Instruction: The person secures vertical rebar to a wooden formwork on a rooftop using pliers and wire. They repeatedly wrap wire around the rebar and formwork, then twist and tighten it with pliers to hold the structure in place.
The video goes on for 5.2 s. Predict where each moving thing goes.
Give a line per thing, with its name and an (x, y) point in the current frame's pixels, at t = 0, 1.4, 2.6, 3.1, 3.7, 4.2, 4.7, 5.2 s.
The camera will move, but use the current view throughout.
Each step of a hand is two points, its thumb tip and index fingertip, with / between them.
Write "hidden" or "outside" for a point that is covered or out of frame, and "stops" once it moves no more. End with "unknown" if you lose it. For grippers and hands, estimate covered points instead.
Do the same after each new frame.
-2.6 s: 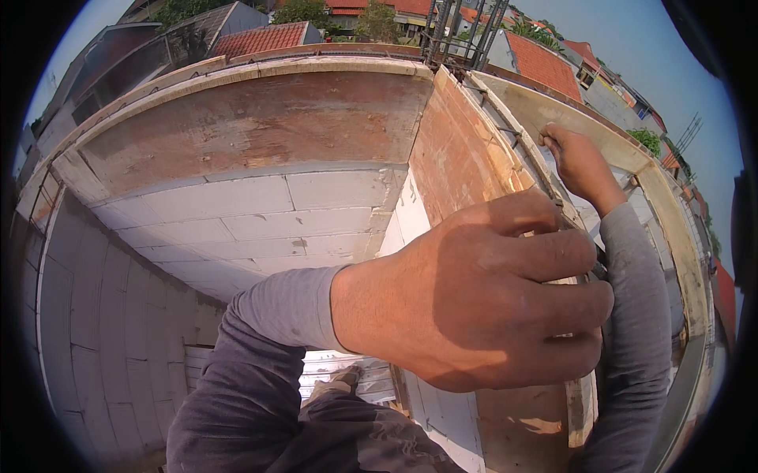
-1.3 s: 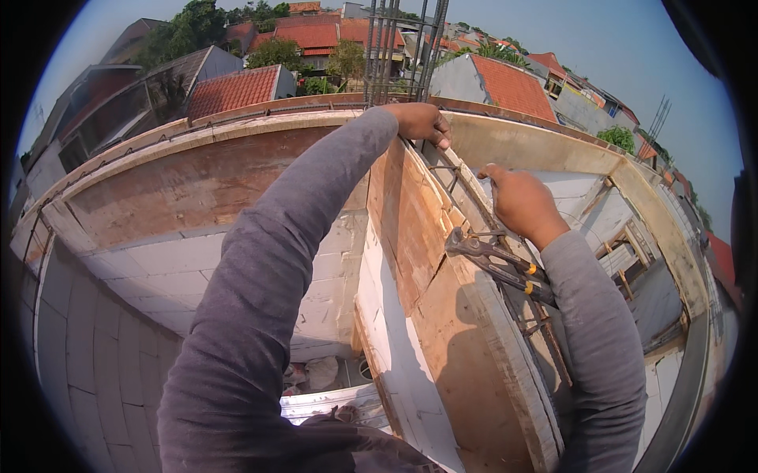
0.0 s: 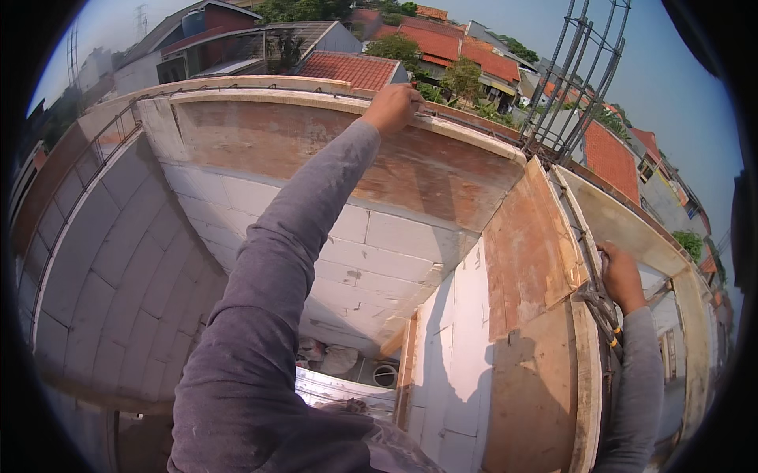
black pincer pliers with yellow-banded handles: (604, 315) (604, 315) (645, 308) (661, 387) (622, 413) (612, 424) (622, 409) (613, 411)
thin tie wire with a nail: hidden (345, 237) (602, 328) (607, 355) (626, 317) (631, 313) (599, 363) (596, 371)
left hand: (420, 109)/(417, 105) (263, 200)/(285, 183) (595, 344)/(598, 337) (595, 367)/(599, 358) (585, 368)/(595, 363) (587, 361)/(589, 351) stops
right hand: (606, 255)/(601, 249) (281, 187)/(296, 161) (656, 337)/(660, 326) (643, 429)/(655, 404) (618, 451)/(632, 413) (610, 455)/(630, 408) (615, 449)/(637, 400) (618, 444)/(640, 396)

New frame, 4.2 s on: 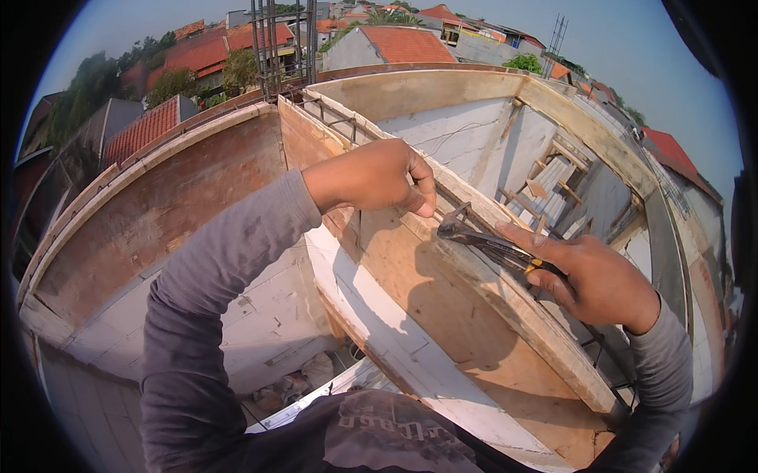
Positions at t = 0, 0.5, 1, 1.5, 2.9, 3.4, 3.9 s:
black pincer pliers with yellow-banded handles: (502, 250) (499, 229) (490, 237) (503, 208) hidden (205, 215) (403, 351)
thin tie wire with a nail: (431, 144) (439, 209) (441, 217) hidden (298, 254) (283, 318) (348, 324)
left hand: (423, 217)/(421, 207) (426, 221)/(421, 207) (423, 222)/(422, 208) (428, 221)/(421, 208) (301, 256)/(303, 252) (281, 327)/(282, 326) (350, 327)/(353, 328)
right hand: (539, 276)/(508, 222) (540, 266)/(509, 209) stops

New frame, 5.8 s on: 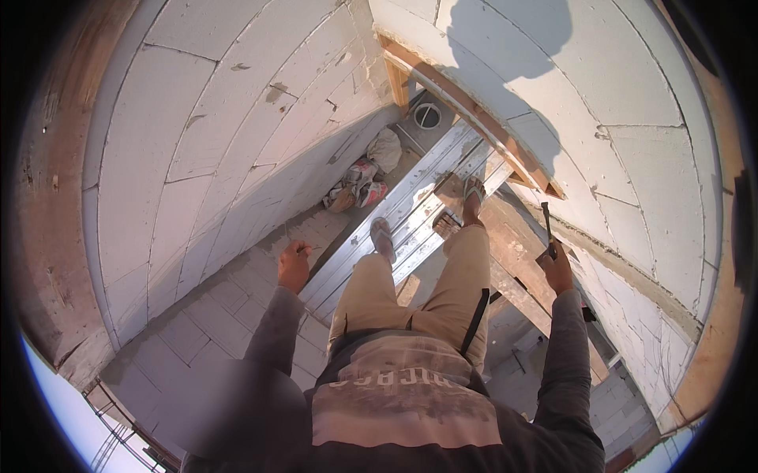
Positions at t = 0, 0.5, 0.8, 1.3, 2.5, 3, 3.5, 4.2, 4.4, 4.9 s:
black pincer pliers with yellow-banded handles: (548, 229) (496, 267) (464, 256) (472, 243) (472, 231) (476, 228) (480, 233) (473, 226) (472, 228) (471, 256)
thin tie wire with a nail: (310, 247) (381, 189) (450, 196) (471, 211) (473, 213) stops
left hand: (308, 250)/(307, 247) (375, 190)/(376, 185) (447, 197)/(447, 194) (471, 214)/(472, 209) (471, 213)/(469, 210) (471, 213)/(469, 211) (471, 212)/(469, 210) (472, 212)/(470, 210) (472, 213)/(470, 210) (475, 216)/(474, 214)
right hand: (548, 257)/(553, 239) (484, 282)/(489, 276) (456, 270)/(462, 265) (462, 253)/(471, 248) (462, 241)/(472, 236) (466, 240)/(477, 232) (466, 243)/(478, 236) (466, 242)/(476, 232) (464, 243)/(475, 233) (462, 259)/(474, 261)

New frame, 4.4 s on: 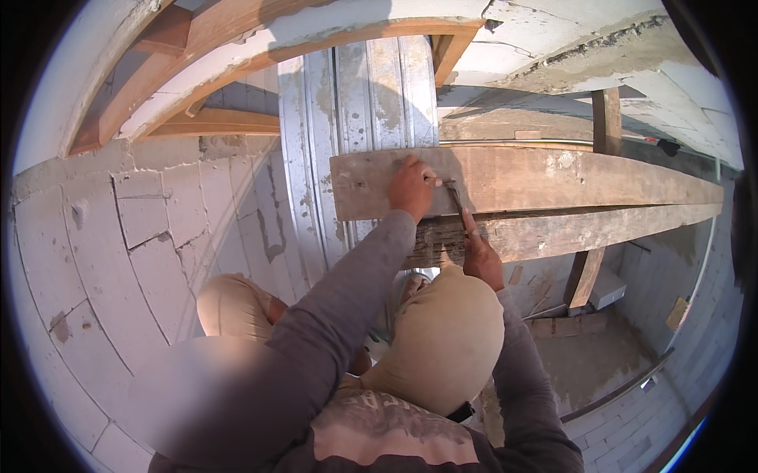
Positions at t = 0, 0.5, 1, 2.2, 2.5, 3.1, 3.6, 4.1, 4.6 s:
black pincer pliers with yellow-banded handles: (461, 208) (503, 252) (520, 339) hidden hidden hidden hidden hidden hidden
thin tie wire with a nail: (442, 181) (449, 182) (410, 380) hidden hidden hidden hidden hidden hidden
left hand: (437, 183)/(430, 183) (444, 186)/(441, 185) (406, 387)/(399, 373) unknown
right hand: (470, 245)/(473, 212) (492, 272)/(514, 252) (457, 390)/(468, 373) unknown

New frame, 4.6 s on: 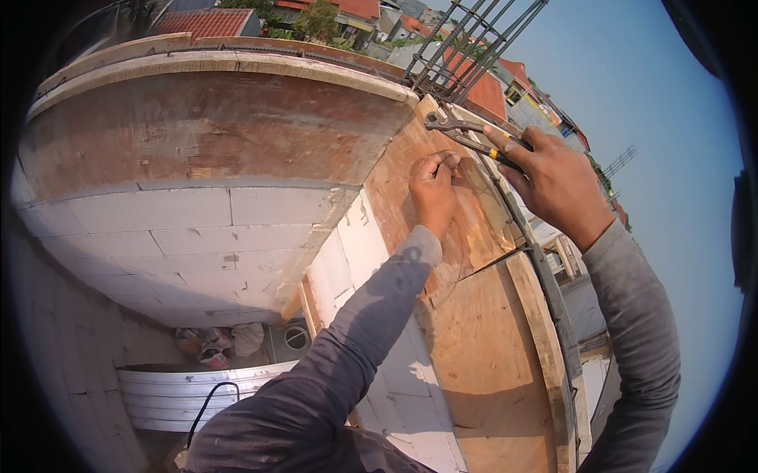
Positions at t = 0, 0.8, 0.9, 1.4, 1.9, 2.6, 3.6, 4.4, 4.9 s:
black pincer pliers with yellow-banded handles: (474, 137) (482, 156) (477, 150) (485, 156) (478, 128) (476, 143) (542, 126) (489, 149) (514, 147)
thin tie wire with a nail: (454, 164) (459, 167) (458, 169) (457, 166) (458, 166) (462, 170) (459, 165) (449, 159) (463, 137)
left hand: (454, 159)/(455, 157) (462, 163)/(463, 160) (463, 163)/(464, 161) (462, 162)/(461, 160) (464, 159)/(466, 156) (466, 160)/(463, 158) (456, 155)/(456, 160) (444, 142)/(446, 151) (447, 143)/(462, 142)
right hand: (510, 170)/(492, 128) (517, 181)/(495, 143) (520, 181)/(497, 142) (522, 183)/(500, 147) (523, 169)/(502, 127) (519, 186)/(496, 148) (548, 173)/(551, 137) (489, 189)/(500, 178) (503, 182)/(510, 178)

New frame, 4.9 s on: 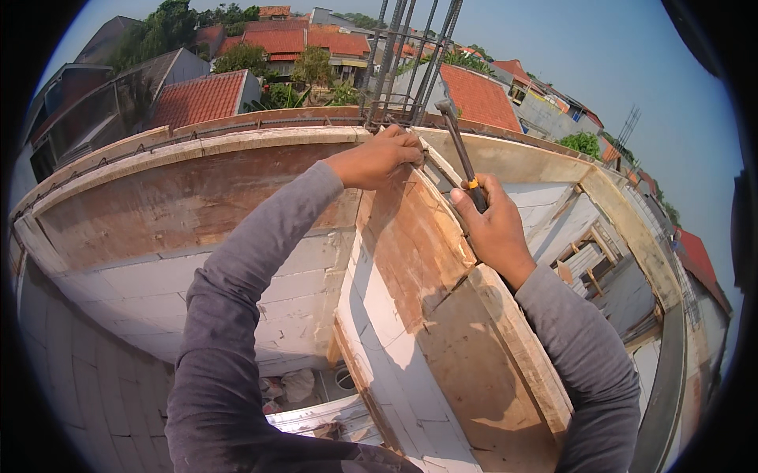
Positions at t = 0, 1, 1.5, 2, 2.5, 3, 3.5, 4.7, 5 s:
black pincer pliers with yellow-banded handles: (462, 154) (424, 178) (424, 183) (404, 164) (479, 184) (468, 176) (522, 100) (364, 216) (372, 214)
thin tie wire with a nail: (420, 158) (429, 201) (434, 195) (430, 195) hidden hidden hidden hidden hidden
left hand: (406, 169)/(421, 163) (419, 199)/(421, 190) (426, 188)/(426, 187) (426, 183)/(424, 186) (411, 178)/(405, 188) (392, 177)/(394, 192) (403, 172)/(409, 158) (403, 173)/(416, 173) (404, 172)/(425, 170)
right hand: (456, 194)/(471, 187) (461, 203)/(437, 164) (460, 198)/(423, 171) (462, 193)/(421, 155) (493, 214)/(502, 177) (485, 213)/(497, 183) (521, 154)/(539, 119) (360, 216)/(360, 195) (373, 204)/(359, 195)

